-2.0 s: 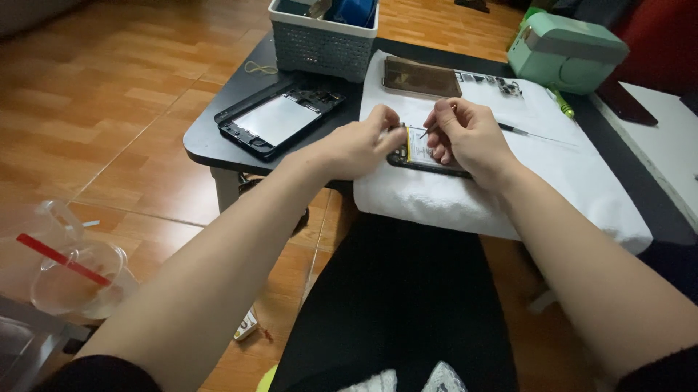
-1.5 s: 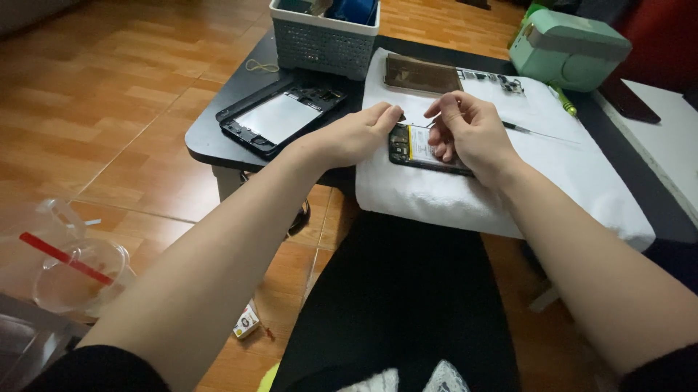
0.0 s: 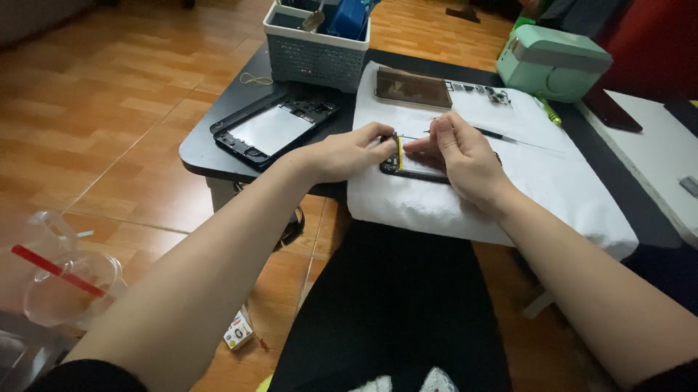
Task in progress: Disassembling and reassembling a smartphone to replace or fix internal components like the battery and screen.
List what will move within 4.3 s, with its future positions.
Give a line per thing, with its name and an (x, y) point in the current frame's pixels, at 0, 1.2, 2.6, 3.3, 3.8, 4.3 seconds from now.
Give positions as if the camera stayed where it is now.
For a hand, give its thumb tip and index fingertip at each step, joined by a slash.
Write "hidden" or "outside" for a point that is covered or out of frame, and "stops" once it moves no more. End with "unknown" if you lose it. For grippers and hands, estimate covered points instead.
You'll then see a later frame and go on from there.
left hand: (395, 140)/(390, 131) (394, 164)/(395, 149) (396, 143)/(396, 137) stops
right hand: (437, 118)/(426, 142) (395, 133)/(401, 132) (400, 134)/(398, 137) (407, 135)/(401, 136) (400, 139)/(395, 137) (412, 134)/(395, 133)

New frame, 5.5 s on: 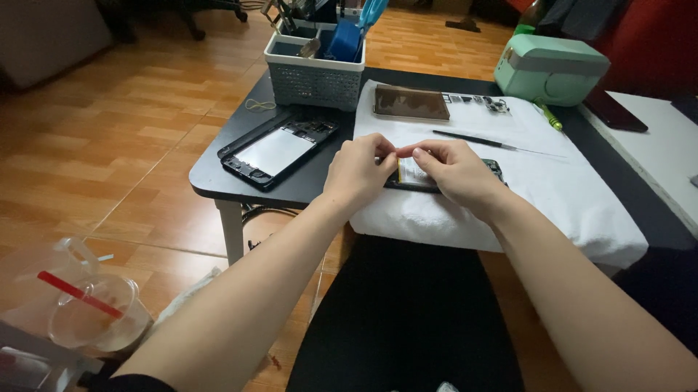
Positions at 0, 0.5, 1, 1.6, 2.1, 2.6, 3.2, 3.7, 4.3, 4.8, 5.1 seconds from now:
left hand: (395, 157)/(393, 152) (394, 156)/(392, 153) (394, 158)/(393, 152) (395, 157)/(393, 152) (393, 158)/(393, 151) (393, 158)/(395, 152) (393, 160)/(394, 153) (393, 159)/(395, 152) (383, 163)/(397, 147) (382, 165)/(397, 146) (394, 170)/(398, 158)
right hand: (411, 147)/(393, 150) (415, 152)/(398, 154) (441, 98)/(411, 134) (406, 125)/(407, 138) (406, 124)/(407, 138) (408, 130)/(406, 143) (408, 129)/(412, 148) (412, 128)/(414, 148) (421, 128)/(421, 144) (417, 130)/(417, 144) (415, 129)/(414, 143)

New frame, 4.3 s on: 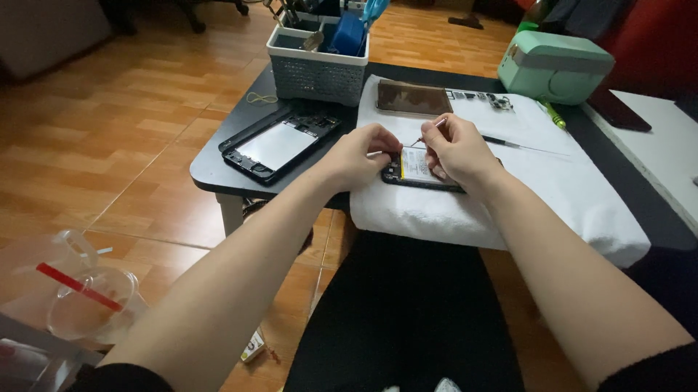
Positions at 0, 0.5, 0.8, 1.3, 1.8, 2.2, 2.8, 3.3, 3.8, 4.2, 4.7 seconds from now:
opened smartphone with white battery: (441, 171) (441, 171) (441, 171) (441, 171) (447, 173) (446, 174) (479, 127) (450, 136) (403, 99) (348, 102) (370, 113)
left hand: (386, 159)/(400, 143) (384, 161)/(399, 142) (396, 167)/(400, 154) (397, 167)/(404, 163) (398, 173)/(399, 141) (396, 174)/(394, 149) (415, 128)/(417, 108) (409, 134)/(409, 129) (351, 97)/(343, 74) (313, 103)/(291, 85) (331, 112)/(305, 96)
right hand: (424, 125)/(424, 140) (421, 127)/(420, 141) (418, 125)/(417, 139) (421, 127)/(418, 140) (433, 174)/(442, 153) (430, 181)/(444, 158) (467, 130)/(459, 122) (463, 147)/(443, 136) (503, 83)/(505, 83) (408, 157)/(407, 153) (418, 151)/(413, 146)

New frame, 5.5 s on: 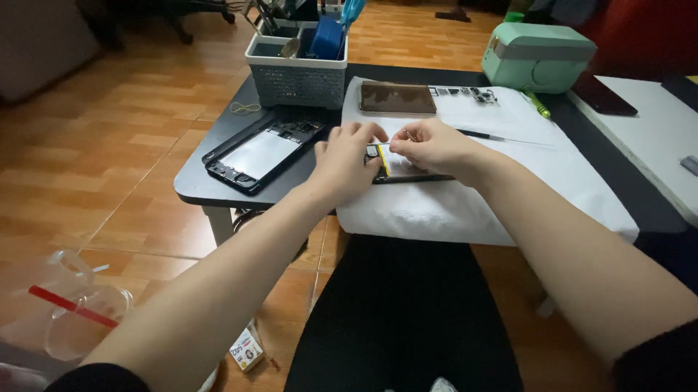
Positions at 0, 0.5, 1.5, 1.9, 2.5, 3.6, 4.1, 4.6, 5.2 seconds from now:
small precision screwdriver: hidden (411, 132) (415, 136) (404, 131) (403, 133) (403, 131) (400, 135) (399, 136) (395, 136)
left hand: (377, 161)/(384, 143) (385, 154)/(386, 148) (381, 152)/(382, 150) stops
right hand: (389, 147)/(391, 156) (388, 148)/(391, 154) (420, 113)/(397, 132) (402, 104)/(395, 129) (399, 107)/(394, 132) (396, 103)/(392, 130) (394, 103)/(388, 133) stops

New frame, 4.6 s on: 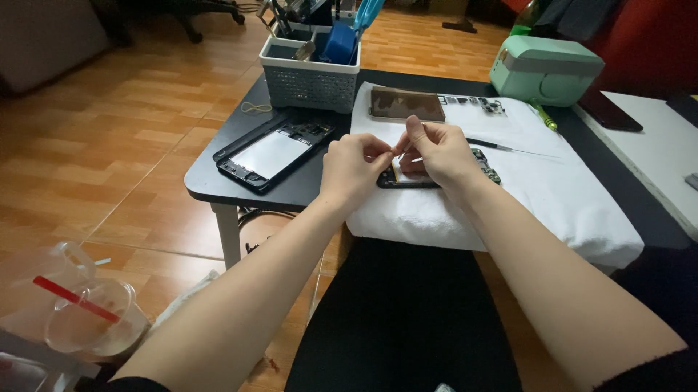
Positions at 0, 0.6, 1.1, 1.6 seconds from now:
left hand: (390, 158)/(389, 150) (387, 157)/(387, 150) (365, 151)/(375, 137) (358, 163)/(376, 137)
right hand: (404, 110)/(396, 144) (404, 112)/(394, 143) (420, 115)/(406, 139) (420, 118)/(406, 137)

